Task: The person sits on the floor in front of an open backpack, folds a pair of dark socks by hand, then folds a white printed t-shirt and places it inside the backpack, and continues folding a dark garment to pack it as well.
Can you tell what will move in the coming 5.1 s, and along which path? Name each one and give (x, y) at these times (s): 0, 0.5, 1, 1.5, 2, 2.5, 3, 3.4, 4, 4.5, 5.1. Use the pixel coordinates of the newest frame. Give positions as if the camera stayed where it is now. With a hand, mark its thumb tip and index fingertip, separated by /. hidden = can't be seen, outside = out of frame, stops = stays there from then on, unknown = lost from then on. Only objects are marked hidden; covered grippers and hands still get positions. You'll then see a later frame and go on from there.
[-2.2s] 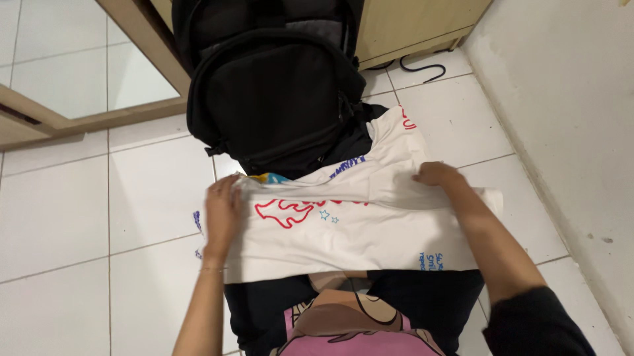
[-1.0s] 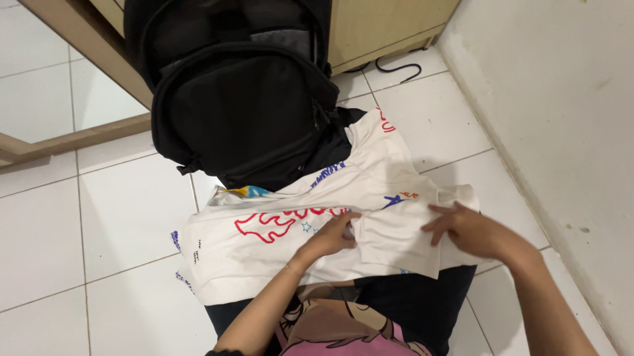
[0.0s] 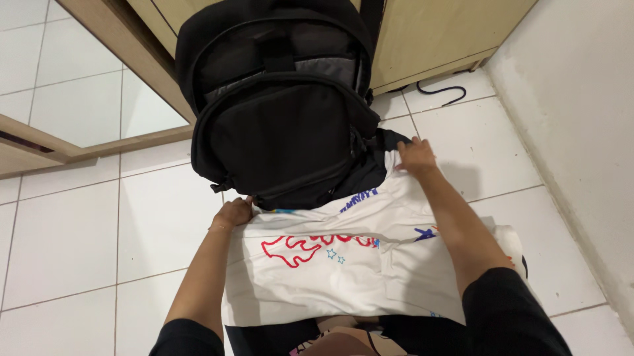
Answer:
white printed t-shirt: (347, 257) (363, 255) (366, 285) (361, 273) (363, 253) (367, 268) (365, 277) (368, 280) (361, 277) stops
left hand: (251, 205)/(253, 200) (208, 218)/(208, 210) (187, 297)/(215, 277) (228, 220)/(225, 224) (201, 214)/(193, 209) (387, 277)/(413, 264) (432, 334)/(471, 346) (435, 345)/(474, 341) (434, 264)/(444, 265) (435, 267)/(433, 262) (453, 275)/(446, 261)
right hand: (395, 170)/(404, 149) (512, 192)/(519, 179) outside/(502, 337) (472, 223)/(487, 222) (534, 209)/(549, 197) (539, 272)/(538, 251) (541, 306)/(555, 287) outside/(506, 321) (482, 328)/(490, 296) (523, 276)/(512, 282) (524, 280)/(520, 270)

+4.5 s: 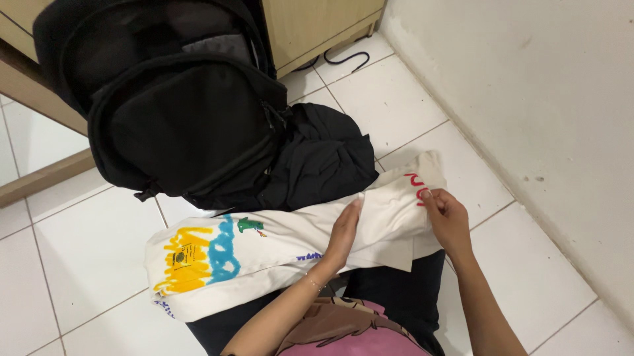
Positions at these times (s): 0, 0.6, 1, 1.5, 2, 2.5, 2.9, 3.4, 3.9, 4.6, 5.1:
white printed t-shirt: (300, 243) (298, 243) (299, 245) (299, 241) (277, 244) (196, 274) (215, 267) (223, 262) (234, 251) (289, 192) (229, 255)
left hand: (362, 212)/(362, 209) (373, 211)/(367, 202) (371, 205)/(359, 194) (403, 243)/(406, 208) (322, 189)/(347, 178) (123, 292)/(146, 274) (136, 308)/(119, 285) (143, 324)/(137, 281) (135, 282)/(113, 263) (228, 248)/(228, 224) (65, 307)/(120, 271)
right hand: (425, 193)/(421, 202) (426, 196)/(423, 190) (430, 193)/(429, 184) (417, 210)/(452, 191) (357, 211)/(366, 180) (220, 286)/(205, 271) (286, 248)/(295, 233) (285, 246)/(282, 233) (308, 235)/(300, 212) (333, 165)/(334, 148) (188, 336)/(168, 285)

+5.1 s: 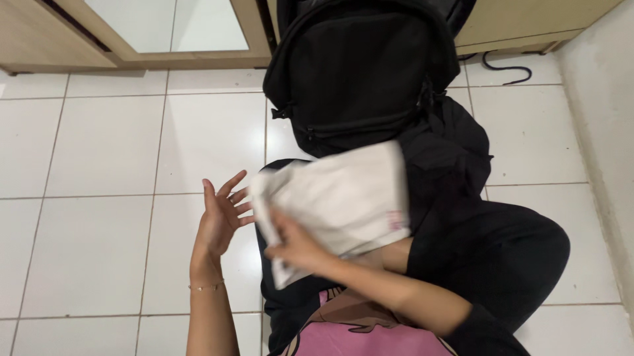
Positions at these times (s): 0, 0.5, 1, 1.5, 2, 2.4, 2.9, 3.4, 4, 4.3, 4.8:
white printed t-shirt: (334, 208) (310, 224) (302, 219) (290, 218) (286, 215) (281, 215) (279, 217) (261, 224) (306, 214) (320, 212) (314, 215)
left hand: (212, 180)/(248, 173) (248, 200)/(245, 204) (232, 185)/(231, 192) (222, 196)/(214, 188) (226, 213)/(202, 202) (216, 212)/(216, 196) (225, 218)/(210, 198) (203, 225)/(176, 194) (302, 197)/(301, 167) (321, 217)/(316, 191) (301, 218)/(271, 207)
right hand: (276, 253)/(274, 204) (309, 236)/(296, 224) (294, 274)/(287, 268) (336, 195)/(345, 179) (338, 186)/(350, 180) (337, 188)/(346, 184) (337, 199)/(351, 173) (262, 240)/(256, 208) (333, 206)/(332, 186) (351, 207)/(357, 180) (312, 214)/(311, 187)

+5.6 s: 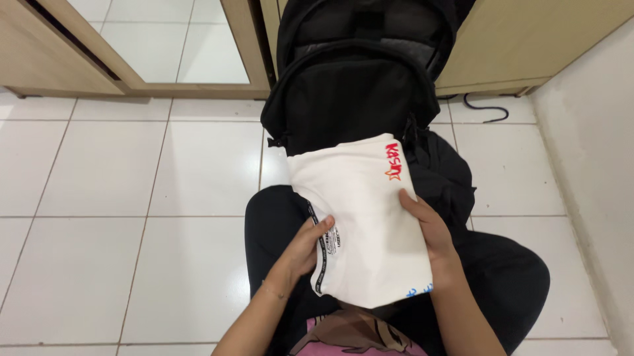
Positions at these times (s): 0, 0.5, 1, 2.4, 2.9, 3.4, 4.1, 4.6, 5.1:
white printed t-shirt: (364, 220) (378, 209) (515, 168) (338, 122) (344, 126) stops
black backpack: (357, 77) (357, 77) (345, 69) (343, 81) (346, 81) (349, 121) (356, 98) stops
dark garment: (443, 183) (443, 183) (443, 183) (443, 183) (443, 183) (414, 229) (542, 225) (429, 237) (436, 214)
left hand: (335, 214)/(347, 209) (346, 184)/(334, 187) (351, 125)/(357, 110) (342, 193)/(356, 180) (333, 123)/(325, 129) (338, 173)/(358, 168) (364, 226)/(350, 193) (395, 232)/(390, 213) (454, 248)/(453, 200)
right hand: (402, 192)/(381, 190) (423, 209)/(409, 197) (560, 162)/(563, 126) (335, 145)/(314, 132) (400, 90)/(389, 81) (419, 223)/(420, 207) outside (441, 278)/(459, 233) (456, 211)/(462, 196)

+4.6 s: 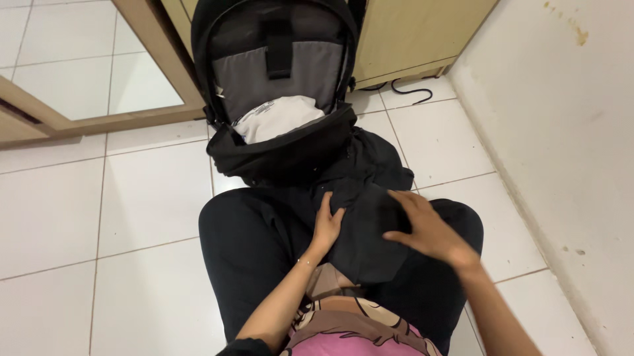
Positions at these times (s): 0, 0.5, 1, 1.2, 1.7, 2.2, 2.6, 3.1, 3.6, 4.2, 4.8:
dark garment: (367, 203) (352, 172) (426, 176) (363, 163) (364, 190) (432, 189) (429, 191) (392, 169) (404, 185) (435, 172) (382, 168)
left hand: (343, 210)/(336, 194) (377, 199)/(365, 155) (339, 135)/(354, 98) (315, 125)/(323, 111) (351, 146)/(351, 146) (347, 225)/(359, 164) (378, 200)/(369, 151) (325, 112)/(337, 103) (391, 166)/(361, 122) (383, 191)/(351, 138) (337, 126)/(350, 121)
right hand: (385, 238)/(393, 194) (384, 173)/(387, 159) (438, 126)/(436, 99) (428, 139)/(422, 113) (387, 188)/(378, 152) (446, 159)/(445, 149) (448, 163)/(484, 140) (420, 143)/(427, 105) (451, 174)/(445, 168) (486, 130)/(465, 122) (444, 154)/(438, 151)

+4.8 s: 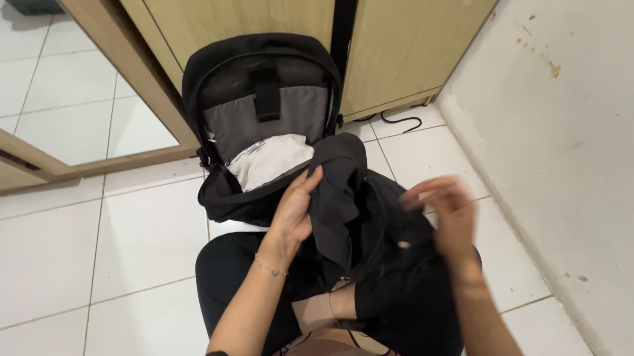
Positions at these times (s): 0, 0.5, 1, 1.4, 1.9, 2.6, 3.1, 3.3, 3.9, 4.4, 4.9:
dark garment: (355, 218) (357, 220) (357, 238) (368, 226) (344, 223) (379, 206) (373, 202) (367, 216) (367, 237) (353, 235) (347, 232)
left hand: (320, 170)/(333, 164) (341, 197)/(360, 186) (307, 194)/(300, 185) (377, 232)/(355, 207) (308, 197)/(317, 194) (397, 164)/(389, 143) (364, 142)/(362, 143) (365, 166)/(364, 164) (337, 222)/(335, 194) (325, 204)/(321, 186) (310, 202)/(308, 188)
right hand: (426, 192)/(420, 188) (342, 222)/(337, 209) (466, 215)/(457, 199) (411, 176)/(401, 169) (382, 213)/(382, 213) (421, 165)/(436, 145) (402, 177)/(405, 179) (392, 189)/(401, 181) (405, 201)/(395, 204) (404, 195)/(411, 191) (377, 222)/(374, 215)

